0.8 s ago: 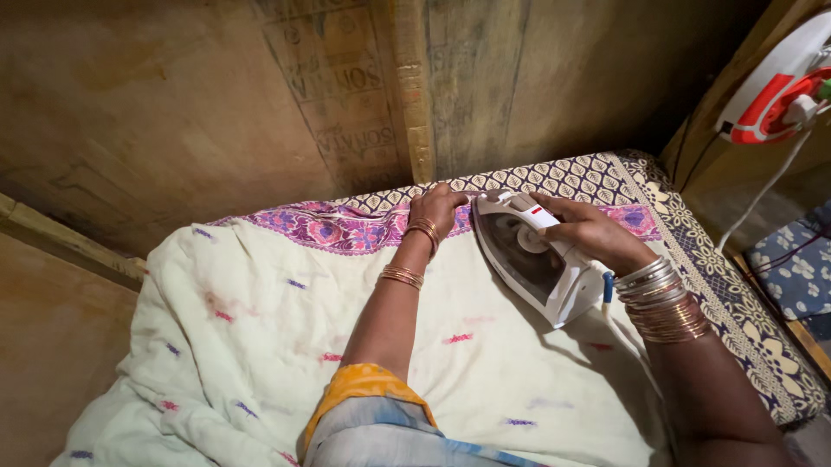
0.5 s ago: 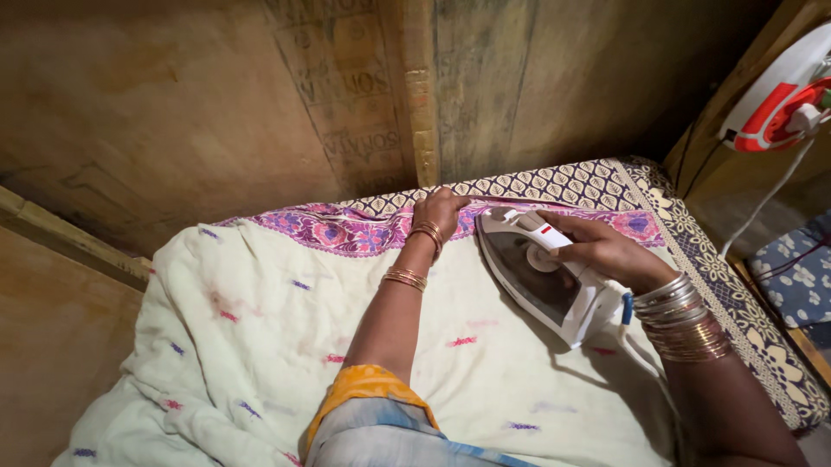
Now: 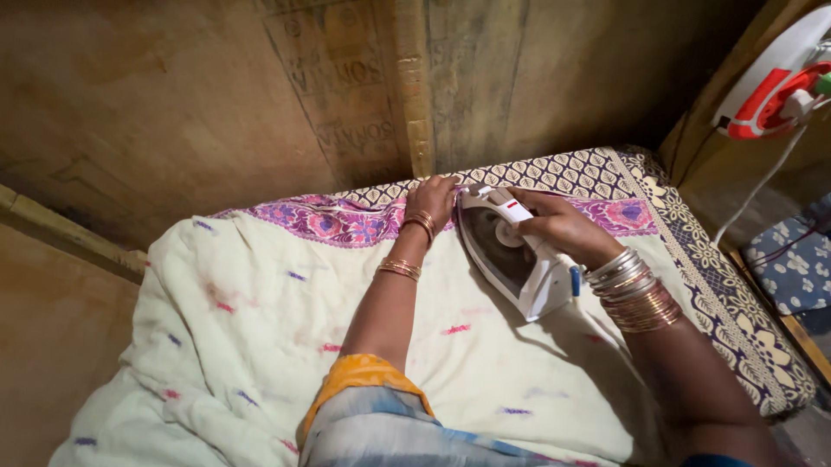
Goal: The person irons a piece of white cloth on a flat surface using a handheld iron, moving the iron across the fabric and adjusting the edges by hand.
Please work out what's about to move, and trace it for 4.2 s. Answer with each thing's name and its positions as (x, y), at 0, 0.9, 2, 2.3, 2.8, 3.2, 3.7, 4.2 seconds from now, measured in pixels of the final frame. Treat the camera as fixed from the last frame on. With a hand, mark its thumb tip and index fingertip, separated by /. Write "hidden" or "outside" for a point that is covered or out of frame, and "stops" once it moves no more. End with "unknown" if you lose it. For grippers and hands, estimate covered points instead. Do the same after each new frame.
white and grey iron: (514, 250) (502, 264) (497, 253) (489, 252) (512, 302) (478, 275) (511, 320) (491, 314)
white cloth with pink border: (418, 332) (382, 332) stops
left hand: (452, 192)/(457, 179) (387, 199)/(363, 195) (421, 217)/(416, 195) (420, 217)/(416, 194) (422, 216)/(418, 194) (417, 218)/(419, 196) (423, 287)/(415, 250) (405, 317)/(392, 277)
right hand: (516, 226)/(501, 190) (509, 244)/(492, 214) (503, 234)/(485, 200) (497, 231)/(482, 198) (518, 283)/(503, 244) (481, 254)/(470, 221) (515, 297)/(501, 255) (494, 288)/(474, 251)

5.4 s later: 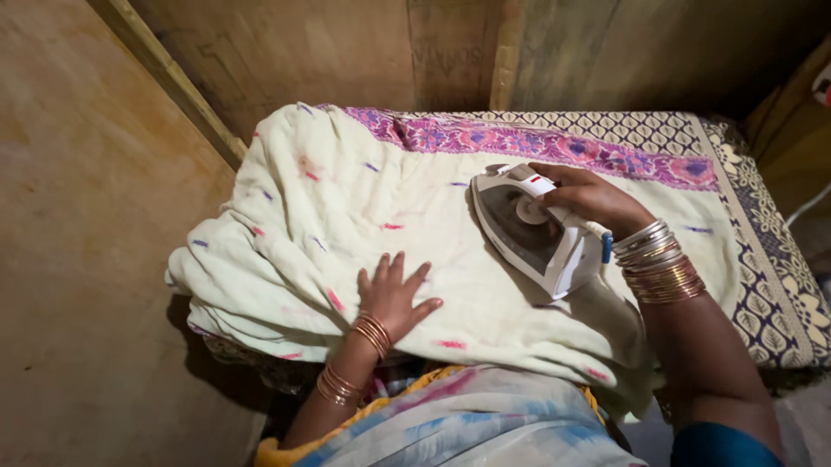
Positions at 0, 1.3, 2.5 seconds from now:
white and grey iron: (534, 230) (485, 238) (460, 239)
left hand: (442, 300)/(430, 260) (427, 283)/(392, 245) (465, 347)/(457, 343)
right hand: (544, 200)/(527, 172) (499, 217)/(462, 189) (466, 217)/(436, 193)

